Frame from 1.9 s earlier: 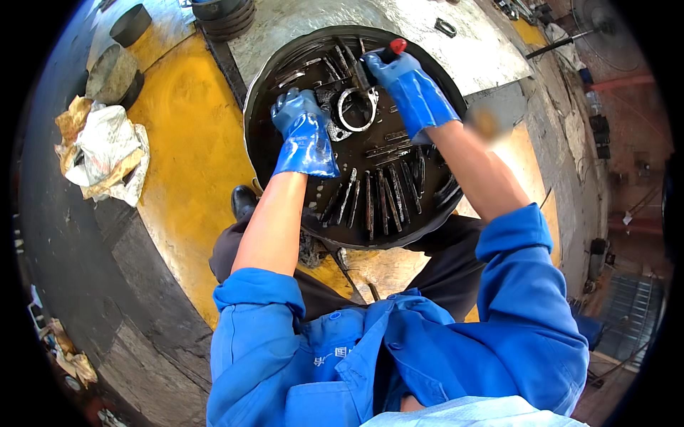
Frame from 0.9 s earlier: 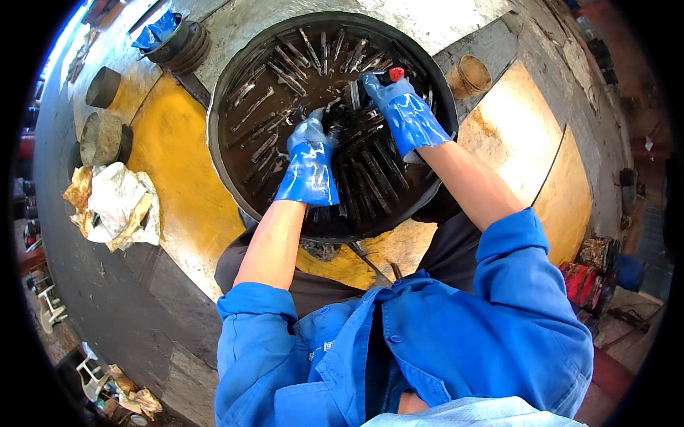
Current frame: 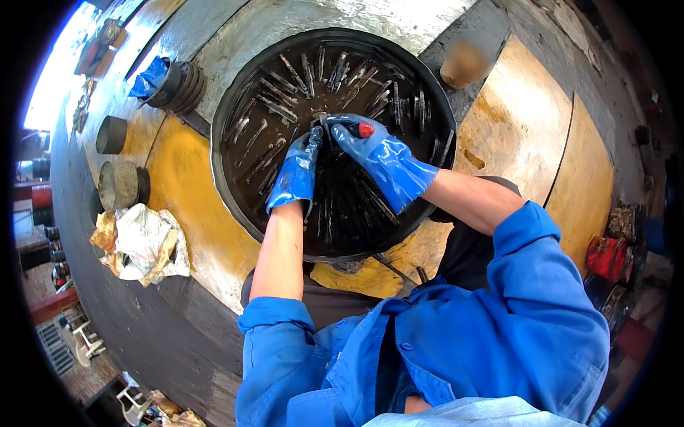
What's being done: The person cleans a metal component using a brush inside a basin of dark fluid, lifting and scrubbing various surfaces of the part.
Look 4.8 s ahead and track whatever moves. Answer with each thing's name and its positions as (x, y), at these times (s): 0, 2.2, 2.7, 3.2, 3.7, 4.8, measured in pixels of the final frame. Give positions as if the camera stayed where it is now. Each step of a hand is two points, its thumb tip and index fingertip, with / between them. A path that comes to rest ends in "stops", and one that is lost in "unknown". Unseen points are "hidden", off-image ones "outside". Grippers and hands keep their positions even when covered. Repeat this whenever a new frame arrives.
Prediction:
brush with red-tipped handle: (347, 128) (349, 115) (345, 106) (333, 126) (333, 123) (332, 128)
square metal bearing housing: (321, 133) (309, 125) (310, 128) (308, 127) (308, 119) (311, 126)
left hand: (319, 133)/(315, 134) (276, 144)/(283, 151) (278, 145)/(288, 158) (272, 140)/(290, 160) (274, 113)/(300, 131) (289, 119)/(300, 134)
right hand: (335, 131)/(329, 123) (345, 118)/(338, 112) (340, 111)/(334, 104) (332, 138)/(326, 132) (338, 125)/(323, 112) (339, 136)/(323, 123)

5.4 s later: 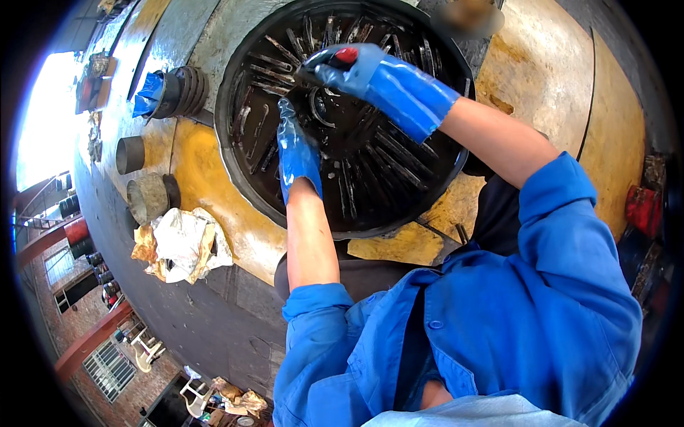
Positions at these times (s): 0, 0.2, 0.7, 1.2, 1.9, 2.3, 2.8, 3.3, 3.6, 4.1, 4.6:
brush with red-tipped handle: (324, 64) (317, 108) (332, 74) (340, 68) (343, 109) (335, 83) (345, 40) (355, 64) (346, 101) (288, 78) (361, 78)
square metal bearing housing: (314, 106) (307, 113) (317, 105) (299, 105) (302, 97) (299, 98) (303, 94) (292, 95) (284, 96) (295, 100) (300, 97)
left hand: (286, 109)/(302, 117) (281, 113)/(311, 117) (302, 113)/(313, 113) (265, 105)/(273, 103) (274, 98)/(269, 97) (271, 101)/(266, 102) (262, 103)/(265, 101) (253, 110)/(268, 90) (242, 117)/(264, 93) (248, 116)/(276, 95) (260, 107)/(274, 97)
right hand: (322, 76)/(311, 67) (318, 116)/(306, 107) (330, 84)/(323, 77) (336, 77)/(337, 72) (346, 100)/(320, 95) (324, 83)/(330, 88) (335, 51)/(334, 45) (344, 63)/(342, 66) (341, 98)/(338, 97) (279, 75)/(288, 76) (351, 83)/(348, 80)

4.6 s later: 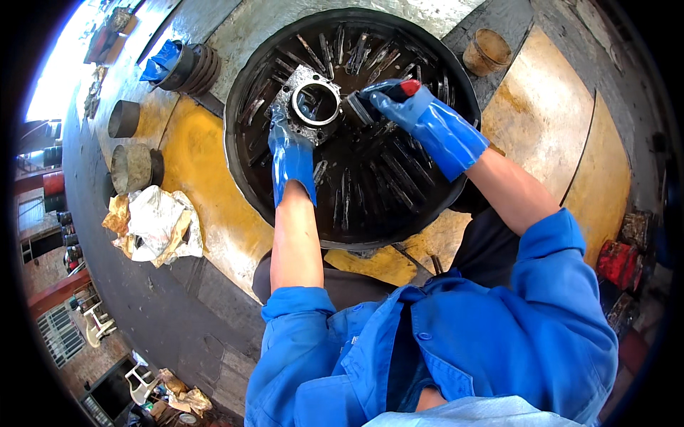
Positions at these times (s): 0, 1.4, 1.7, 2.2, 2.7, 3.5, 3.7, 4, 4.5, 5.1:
brush with red-tipped handle: (379, 98) (365, 94) (373, 93) (378, 74) (363, 97) (362, 99) (373, 81) (378, 66) (331, 90) (358, 142)
square metal bearing housing: (313, 104) (319, 93) (330, 111) (339, 116) (346, 120) (342, 125) (342, 113) (329, 108) (324, 118) (322, 104)
left hand: (272, 103)/(287, 97) (290, 93)/(293, 95) (313, 98)/(315, 99) (331, 112)/(335, 108) (335, 112)/(335, 111) (337, 104)/(343, 104) (327, 109)/(332, 105) (313, 91)/(319, 91) (310, 98)/(320, 97) (270, 104)/(297, 98)
right hand: (370, 101)/(366, 97) (356, 87)/(347, 87) (370, 104)/(366, 96) (364, 84)/(367, 84) (353, 98)/(359, 99) (357, 99)/(351, 99) (353, 79)/(345, 86) (373, 64)/(367, 65) (326, 94)/(320, 84) (350, 151)/(335, 145)

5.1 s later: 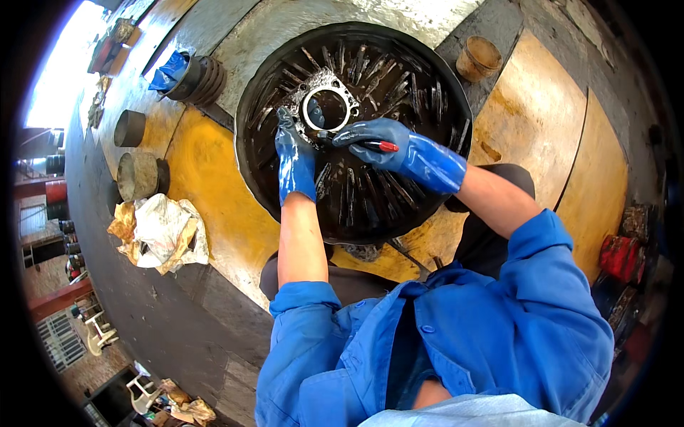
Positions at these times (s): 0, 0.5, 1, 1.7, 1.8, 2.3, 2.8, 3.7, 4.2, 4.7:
brush with red-tipped handle: (358, 142) (368, 117) (373, 102) (389, 91) (394, 90) (408, 69) (415, 64) (429, 64) (424, 58) (421, 57)
square metal bearing housing: (324, 109) (305, 109) (312, 116) (313, 103) (300, 52) (354, 16) stops
square metal bearing housing: hidden hidden hidden hidden hidden (392, 124) (388, 119) (400, 117) (385, 114) (375, 124)
left hand: (275, 111)/(300, 106) (251, 124)/(276, 103) (252, 123)/(279, 107) (257, 91)/(270, 79) (257, 49)/(267, 42) (334, 109)/(330, 97) (366, 142)/(354, 124) (377, 138)/(368, 130) (367, 136)/(362, 126) (342, 125)/(336, 119)
right hand: (351, 151)/(337, 144) (365, 127)/(352, 119) (370, 105)/(362, 96) (382, 93)/(374, 84) (384, 93)/(376, 84) (396, 72)/(393, 67) (411, 61)/(414, 69) (426, 58)/(428, 70) (426, 52)/(427, 66) (421, 51)/(423, 63)

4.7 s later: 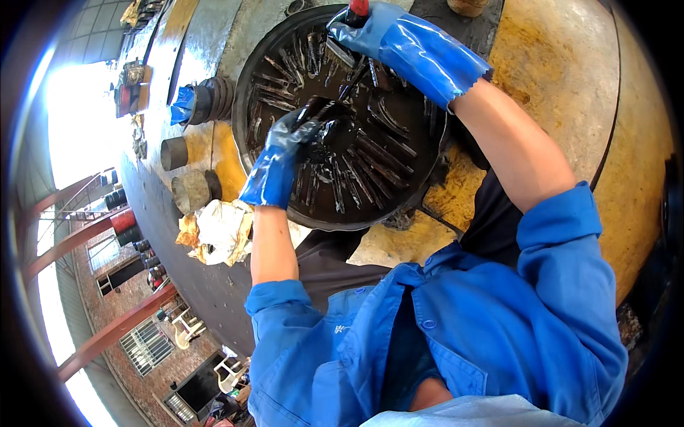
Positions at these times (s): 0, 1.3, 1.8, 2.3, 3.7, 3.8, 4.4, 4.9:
brush with red-tipped handle: (348, 32) (351, 36) (350, 41) (357, 40) (354, 45) (359, 45) (360, 44) (361, 28)
square metal bearing housing: (324, 122) (311, 111) (315, 113) stops
square metal bearing housing: (387, 115) (387, 115) (387, 115) (390, 116) (274, 99) (282, 98) stops
square metal bearing housing: hidden hidden hidden hidden (387, 144) (387, 144) (401, 150) (401, 151)
left hand: (317, 121)/(315, 113) (301, 108)/(307, 116) (344, 104)/(329, 97) (393, 103)/(379, 103) (279, 113)/(265, 105) (299, 118)/(284, 103) (383, 161)/(387, 142) (382, 170)/(382, 147)
right hand: (340, 28)/(358, 36) (339, 34)/(357, 43) (342, 35)/(361, 43) (340, 39)/(355, 41) (346, 38)/(353, 40) (349, 38)/(356, 40) (361, 33)/(359, 37) (366, 17)/(372, 30)

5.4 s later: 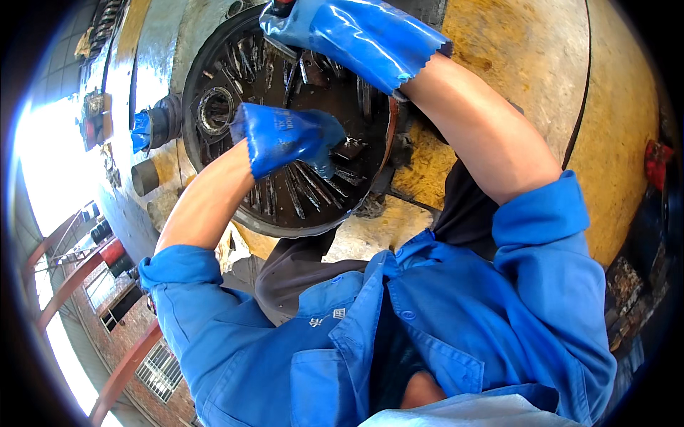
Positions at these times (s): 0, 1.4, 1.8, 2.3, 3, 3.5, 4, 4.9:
brush with red-tipped handle: (281, 29) (291, 37) (286, 40) (283, 47) (292, 35) (303, 6) outside (292, 67)
square metal bearing housing: (344, 149) (216, 78) stops
square metal bearing housing: (313, 70) (313, 70) (313, 70) (313, 70) (342, 97) (326, 82) (243, 48) (242, 72)
left hand: (320, 171)/(328, 146) (203, 132)/(198, 130) (211, 106)/(201, 105) (329, 150)/(297, 122) (357, 110)/(317, 95) (329, 89)/(308, 90) (234, 55)/(244, 55) (324, 168)/(314, 182)
right hand: outside (276, 43)/(291, 33) (269, 37)/(288, 34) (272, 42)/(291, 36) (275, 40)/(296, 29) (288, 11)/(307, 5) outside/(311, 3) (306, 58)/(302, 58)

